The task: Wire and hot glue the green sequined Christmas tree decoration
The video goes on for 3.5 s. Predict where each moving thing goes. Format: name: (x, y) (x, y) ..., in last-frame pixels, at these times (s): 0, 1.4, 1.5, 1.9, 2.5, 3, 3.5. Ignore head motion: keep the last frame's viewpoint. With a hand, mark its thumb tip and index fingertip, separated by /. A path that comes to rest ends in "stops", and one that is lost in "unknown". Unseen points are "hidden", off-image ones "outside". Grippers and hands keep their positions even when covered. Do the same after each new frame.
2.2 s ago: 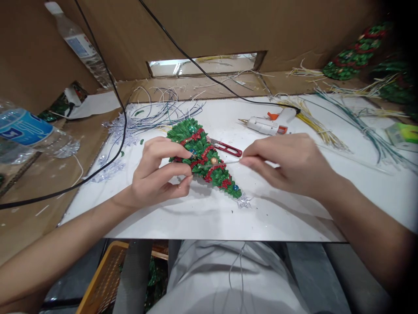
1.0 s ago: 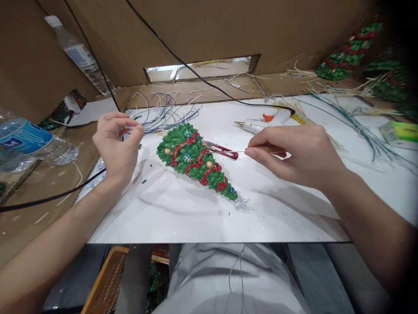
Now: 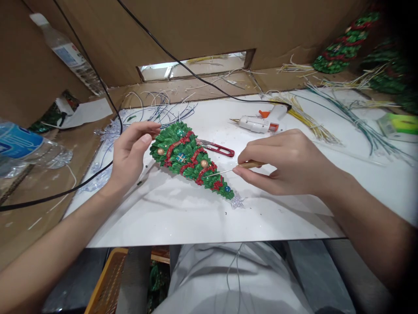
awl with wooden handle: (244, 166) (246, 164) (246, 164) (255, 152) (252, 142) (245, 154) (252, 159)
left hand: (151, 135)/(158, 127) (159, 139)/(165, 131) (159, 139)/(165, 131) (159, 139)/(162, 131) (158, 139)/(156, 128) (153, 137)/(155, 129) (153, 136)/(155, 130)
right hand: (242, 168)/(247, 172) (242, 166)/(248, 169) (242, 166)/(248, 170) (249, 152)/(258, 157) (250, 141)/(249, 139) (251, 153)/(248, 157) (257, 134)/(252, 137)

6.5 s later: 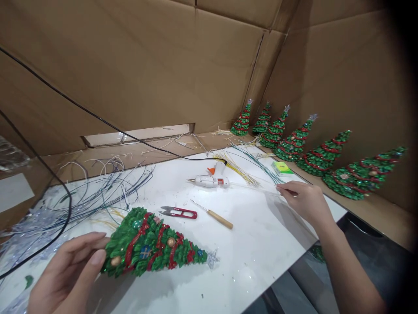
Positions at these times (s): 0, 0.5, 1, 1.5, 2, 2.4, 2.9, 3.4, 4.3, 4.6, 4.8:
green sequined Christmas tree with red garland: (152, 245) (152, 246) (150, 250) (149, 251) (148, 246) (147, 248) (155, 257) (154, 264) (148, 269) stops
yellow and white wire pair: (268, 179) (261, 193) (250, 218) (212, 206) (192, 197) (194, 202) (209, 217) (220, 280) (236, 287) (231, 253) (236, 257)
left hand: (103, 249)/(101, 239) (107, 247)/(103, 237) (102, 255)/(103, 231) (98, 260)/(102, 233) (102, 253)/(109, 226) (100, 268)/(112, 219) (105, 292)/(97, 235) outside/(90, 252) outside/(96, 251) outside/(99, 252) outside/(103, 253)

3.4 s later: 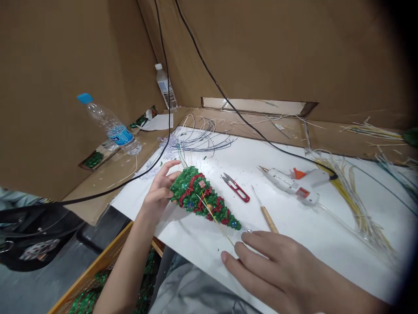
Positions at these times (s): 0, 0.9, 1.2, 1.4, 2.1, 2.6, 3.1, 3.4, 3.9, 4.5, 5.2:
green sequined Christmas tree with red garland: (202, 197) (196, 198) (194, 199) (195, 200) (197, 202) (196, 201) stops
yellow and white wire pair: (236, 249) (246, 267) (260, 246) (263, 253) (268, 232) (267, 237) (253, 250) (245, 256) (222, 271) (211, 287) (215, 294)
left hand: (172, 197)/(180, 165) (172, 197)/(182, 166) (173, 197)/(183, 168) (173, 197)/(184, 170) (174, 197)/(186, 170) stops
right hand: (249, 274)/(224, 260) (223, 228)/(206, 228) (225, 217)/(215, 213) (225, 222)/(213, 218) (226, 203)/(220, 199) (226, 211)/(220, 217) (223, 211)/(215, 216) (221, 217)/(212, 222) (208, 228)/(198, 228) (198, 256)/(191, 244) (201, 259)/(192, 245)

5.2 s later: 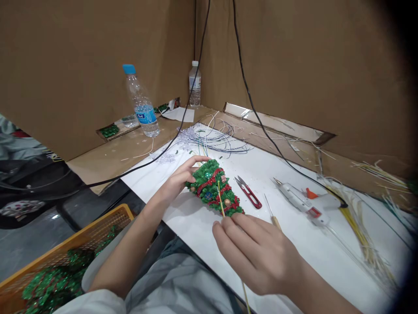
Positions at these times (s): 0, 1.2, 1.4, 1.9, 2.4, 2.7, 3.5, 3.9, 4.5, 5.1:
yellow and white wire pair: (242, 279) (264, 245) (264, 243) (272, 246) (268, 239) (244, 221) (225, 194) (220, 195) (221, 194) hidden
left hand: (195, 182)/(210, 162) (195, 182)/(208, 157) (196, 181)/(208, 157) (194, 181)/(205, 157) (195, 183)/(208, 159) (192, 173)/(205, 156) (170, 145)/(176, 139) (170, 147)/(175, 142) (189, 159)/(194, 151) (203, 156)/(209, 153)
right hand: (228, 243)/(215, 229) (234, 204)/(227, 197) (232, 205)/(227, 207) (233, 205)/(226, 204) (231, 205)/(225, 201) (250, 210)/(232, 187) (284, 212)/(265, 182) (284, 212)/(264, 185) (274, 212)/(259, 194) (273, 213)/(267, 210)

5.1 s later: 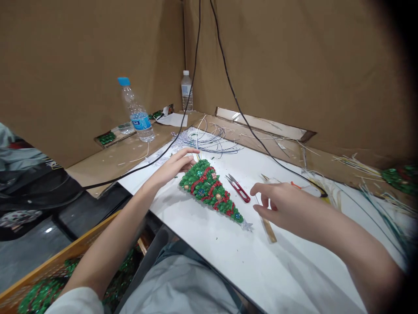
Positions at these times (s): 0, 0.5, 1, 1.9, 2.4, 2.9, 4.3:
white hot glue gun with orange trigger: (300, 191) (300, 191) (290, 192) (320, 163) (353, 129) (273, 181) (255, 184)
left hand: (193, 157)/(200, 154) (202, 158)/(208, 152) (201, 158)/(208, 152) (202, 158)/(209, 155) (200, 158)/(209, 156) (199, 163)/(208, 157) (199, 163)/(207, 157)
right hand: (257, 204)/(253, 203) (292, 182)/(288, 181) (313, 191)/(290, 188) unknown

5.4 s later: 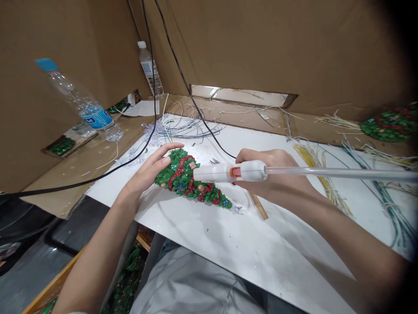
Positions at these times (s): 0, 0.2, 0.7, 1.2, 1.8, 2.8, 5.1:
white hot glue gun with orange trigger: (233, 172) (234, 172) (235, 172) (233, 169) (232, 167) (234, 169) (261, 152)
right hand: (237, 175)/(243, 175) (238, 175)/(244, 175) (236, 174)/(244, 174) (235, 177)/(240, 174) (236, 174)/(242, 174) (236, 174)/(243, 174) (271, 151)/(268, 144)

